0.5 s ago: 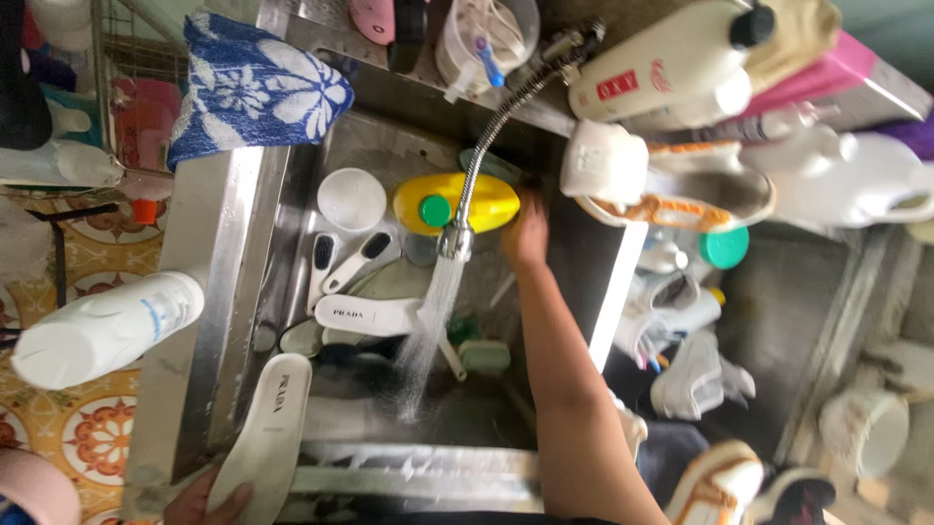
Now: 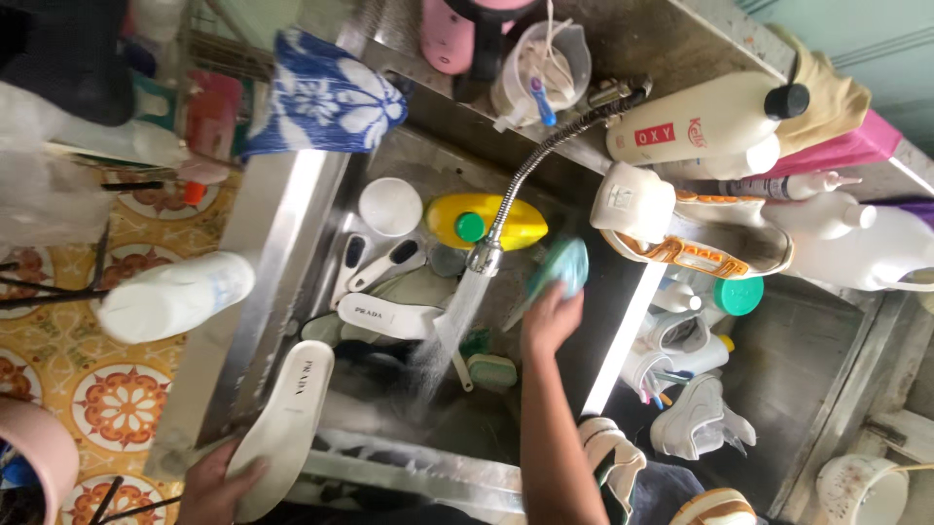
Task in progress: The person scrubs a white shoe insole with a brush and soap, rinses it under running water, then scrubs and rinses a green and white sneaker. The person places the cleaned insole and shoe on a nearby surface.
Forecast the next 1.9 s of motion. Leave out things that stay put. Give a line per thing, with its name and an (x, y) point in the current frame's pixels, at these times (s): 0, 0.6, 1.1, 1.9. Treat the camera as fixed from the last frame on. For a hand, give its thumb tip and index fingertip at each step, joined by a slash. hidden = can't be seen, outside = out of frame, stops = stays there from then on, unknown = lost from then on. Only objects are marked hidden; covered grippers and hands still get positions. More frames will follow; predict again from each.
white Prada insole: (285, 429) (273, 443) (276, 467) (382, 505)
light blue-green scrub sponge: (559, 273) (377, 209) (375, 278) outside
left hand: (264, 464)/(266, 437) (255, 481)/(265, 462) (259, 501)/(274, 438) outside/(374, 520)
right hand: (557, 280)/(560, 281) (383, 222)/(399, 208) (381, 304)/(409, 275) outside

